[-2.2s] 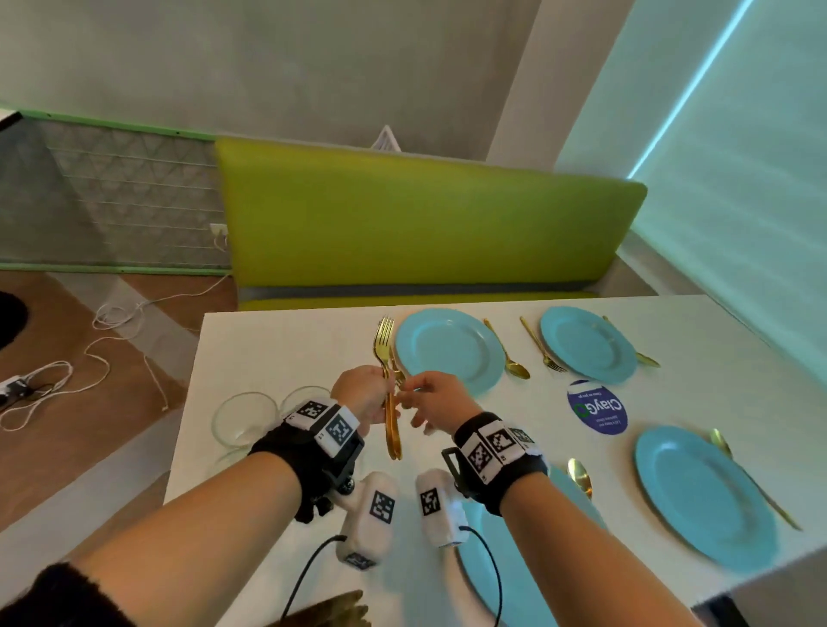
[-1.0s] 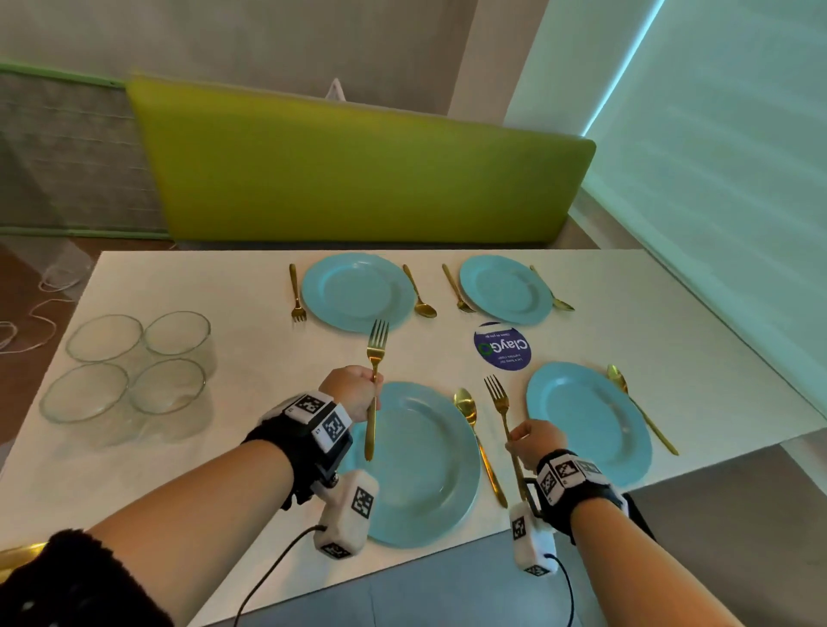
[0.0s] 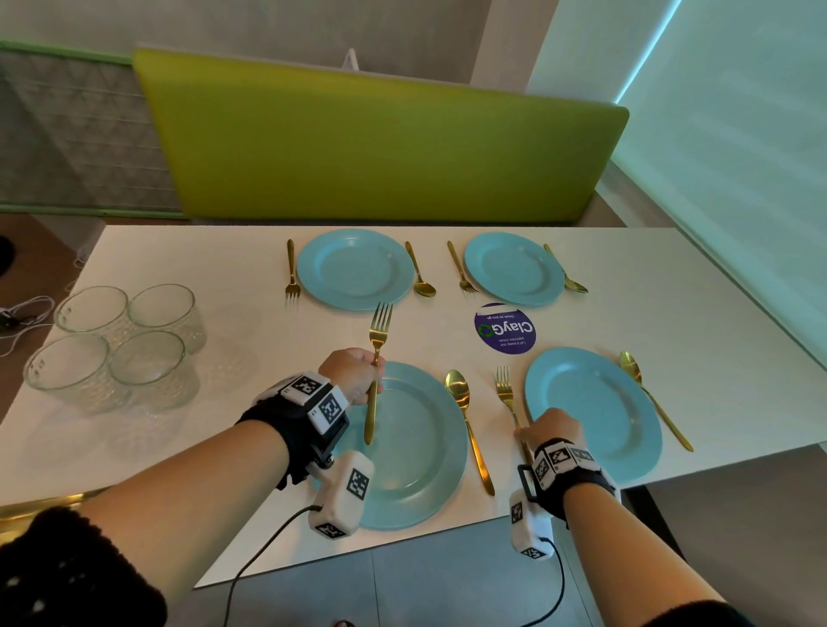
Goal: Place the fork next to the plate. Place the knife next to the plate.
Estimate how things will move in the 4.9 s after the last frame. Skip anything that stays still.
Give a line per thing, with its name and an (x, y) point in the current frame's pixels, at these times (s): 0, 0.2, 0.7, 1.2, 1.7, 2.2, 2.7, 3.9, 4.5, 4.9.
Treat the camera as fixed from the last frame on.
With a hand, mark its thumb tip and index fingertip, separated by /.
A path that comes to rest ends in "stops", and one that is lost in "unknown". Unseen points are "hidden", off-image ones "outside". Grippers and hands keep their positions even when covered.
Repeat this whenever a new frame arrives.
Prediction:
gold fork: (517, 423) (521, 424) (524, 422) (524, 419) (515, 398) (527, 427) stops
gold fork: (375, 372) (375, 374) (370, 376) (369, 382) (344, 388) (305, 430) (257, 460) (304, 453) (300, 453) (275, 434)
gold knife: (39, 515) (39, 515) (39, 515) (39, 515) (39, 515) (39, 515) (39, 515) (39, 515) (67, 515) (43, 520)
left hand: (381, 367)/(386, 366) (380, 371)/(386, 368) (375, 374)/(380, 369) (375, 378)/(380, 376) (354, 385)/(356, 385) (313, 420)/(319, 422) (197, 435)/(196, 445) (172, 449)/(161, 458) (134, 450)/(129, 434) (57, 525)/(81, 491)
right hand: (519, 433)/(538, 434) (524, 435)/(544, 437) (524, 434)/(551, 438) (526, 434)/(553, 438) (508, 397)/(525, 415) (309, 424)/(311, 439) (261, 462)/(250, 474) (299, 456)/(332, 458) (296, 449)/(318, 456) (260, 450)/(264, 468)

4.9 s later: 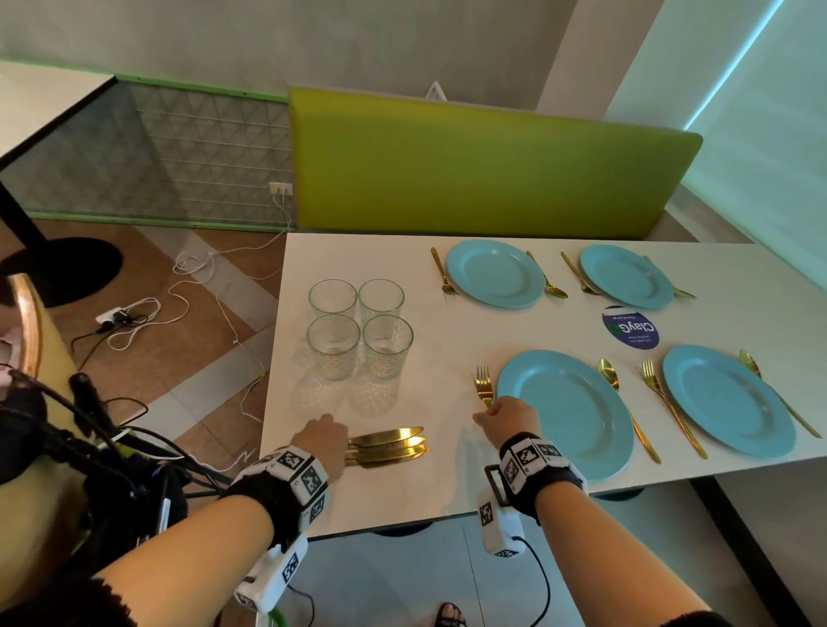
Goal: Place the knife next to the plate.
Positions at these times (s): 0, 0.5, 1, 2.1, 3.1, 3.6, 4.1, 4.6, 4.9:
gold knife: hidden hidden hidden (433, 423) (468, 409) stops
gold knife: (362, 449) (358, 451) (360, 452) (422, 418) (435, 387) (431, 390) (426, 394) stops
left hand: (337, 462)/(339, 440) (330, 450)/(333, 441) (334, 446)/(342, 442) (429, 430)/(424, 427) (429, 394)/(421, 385) (428, 398)/(419, 388) (425, 400)/(415, 389) stops
right hand: (478, 413)/(488, 426) (457, 435)/(466, 439) (445, 444)/(454, 447) (432, 419)/(428, 433) (478, 420)/(483, 424) (480, 430)/(482, 433) (482, 426)/(484, 430) (488, 427)/(489, 431) (490, 424)/(489, 429)

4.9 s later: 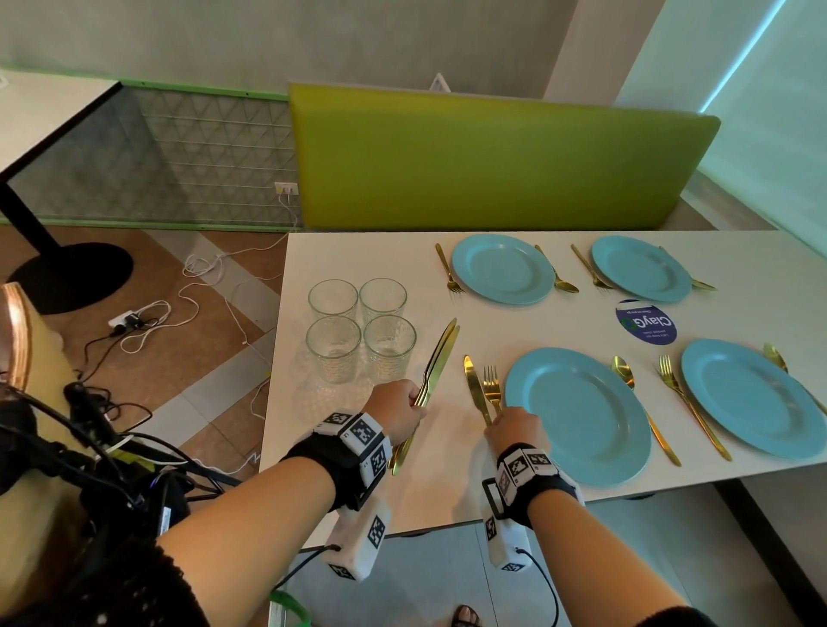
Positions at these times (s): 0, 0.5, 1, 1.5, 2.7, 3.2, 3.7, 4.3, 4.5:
gold knife: (481, 407) (499, 369) stops
gold knife: hidden hidden hidden (582, 374) (628, 400) (628, 402) (628, 401) stops
gold knife: (423, 397) (436, 393) (508, 384) (600, 353) (604, 331) (605, 333) (610, 334) stops
left hand: (425, 403)/(418, 395) (437, 402)/(430, 391) (509, 396)/(502, 392) (604, 370)/(603, 365) (615, 342)/(598, 338) (616, 344)/(600, 341) (622, 347)/(606, 344) (624, 346)/(608, 344) (622, 344)/(613, 343)
right hand: (498, 427)/(497, 432) (504, 412)/(504, 414) (528, 386)/(536, 408) (607, 357)/(614, 367) (671, 392)/(665, 396) (673, 400)/(671, 405) (682, 400)/(675, 404) (684, 401)/(677, 405) (682, 388)/(679, 394)

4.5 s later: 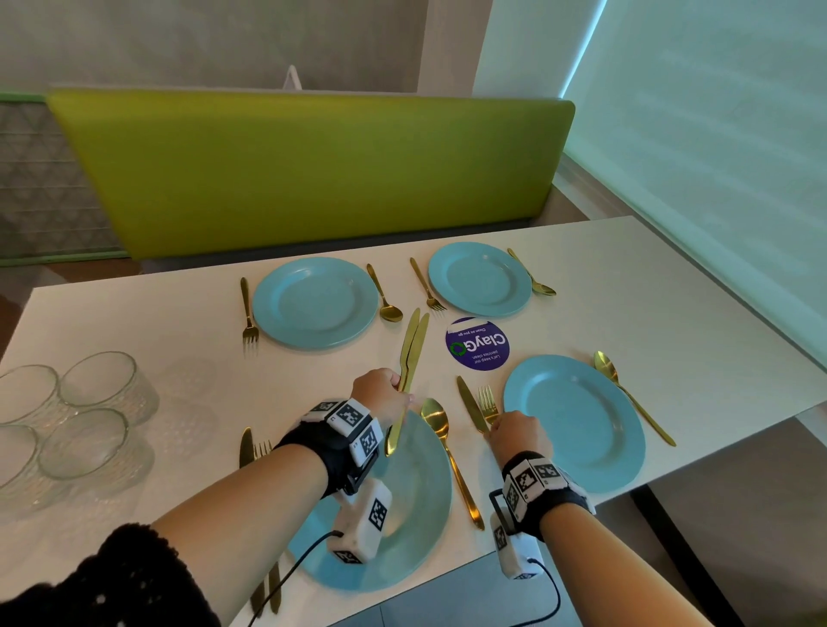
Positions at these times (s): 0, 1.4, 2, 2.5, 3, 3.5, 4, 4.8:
gold knife: (482, 423) (499, 409) stops
gold knife: (410, 375) (402, 294) (408, 279) (413, 279) (413, 279) (411, 278) (420, 295) (420, 295)
gold knife: (402, 380) (273, 308) (259, 301) (272, 298) (278, 300) (284, 306) (296, 327) (232, 337)
left hand: (412, 394)/(405, 391) (279, 305)/(285, 312) (267, 303)/(273, 308) (281, 298)/(285, 304) (287, 299)/(292, 305) (289, 312)/(294, 312) (292, 339)/(283, 324) (72, 320)/(66, 318)
right hand: (493, 428)/(496, 432) (408, 299)/(413, 302) (416, 281)/(416, 287) (423, 284)/(425, 289) (425, 282)/(427, 286) (416, 279)/(425, 286) (297, 338)/(288, 337) (221, 343)/(240, 345)

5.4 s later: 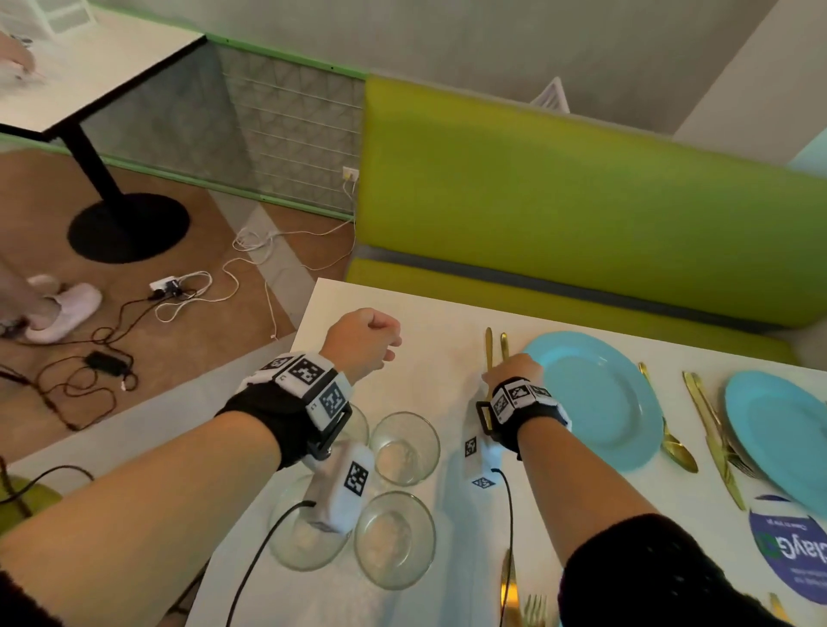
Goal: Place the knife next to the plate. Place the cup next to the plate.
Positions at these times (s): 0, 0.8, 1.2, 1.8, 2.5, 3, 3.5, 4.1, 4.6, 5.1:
gold knife: (490, 362) (494, 364) (494, 377) (497, 395) stops
clear drinking glass: (305, 530) (305, 530) (305, 530) (305, 530) (314, 533) (539, 566) (816, 518) outside outside outside
clear drinking glass: (394, 539) (394, 539) (394, 539) (394, 539) (395, 556) (691, 581) outside outside outside outside
left hand: (397, 324)/(402, 327) (398, 327)/(405, 327) (373, 339)/(379, 340) (298, 589)/(289, 490) (330, 577)/(309, 496) outside/(521, 512) outside/(767, 479) outside/(818, 504) outside/(819, 527) outside/(821, 542)
right hand: (493, 373)/(498, 378) (500, 376)/(502, 381) (491, 363)/(509, 378) (410, 602)/(450, 516) (366, 587)/(418, 520) (636, 594)/(700, 553) outside outside outside outside

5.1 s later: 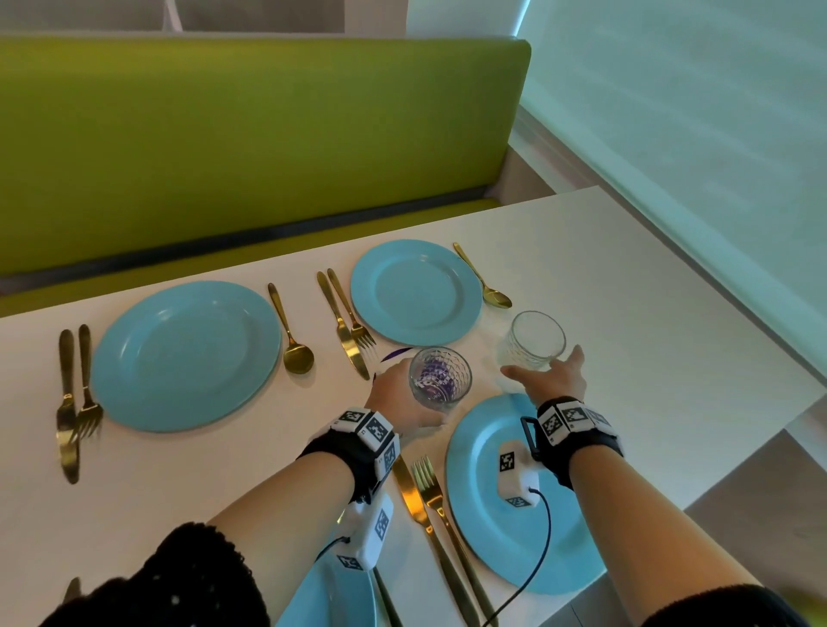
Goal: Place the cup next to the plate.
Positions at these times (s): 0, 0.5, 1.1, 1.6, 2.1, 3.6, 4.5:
clear drinking glass: outside outside outside outside outside (194, 456) (204, 449)
clear drinking glass: outside outside outside outside outside (327, 423) (327, 422)
left hand: (448, 419)/(424, 371) (393, 433)/(337, 367) outside/(34, 593) outside outside (156, 534)/(135, 450) (177, 522)/(149, 450)
right hand: (508, 366)/(580, 349) (506, 397)/(587, 367) (214, 550)/(305, 475) outside outside (287, 449)/(360, 418) (293, 463)/(369, 413)

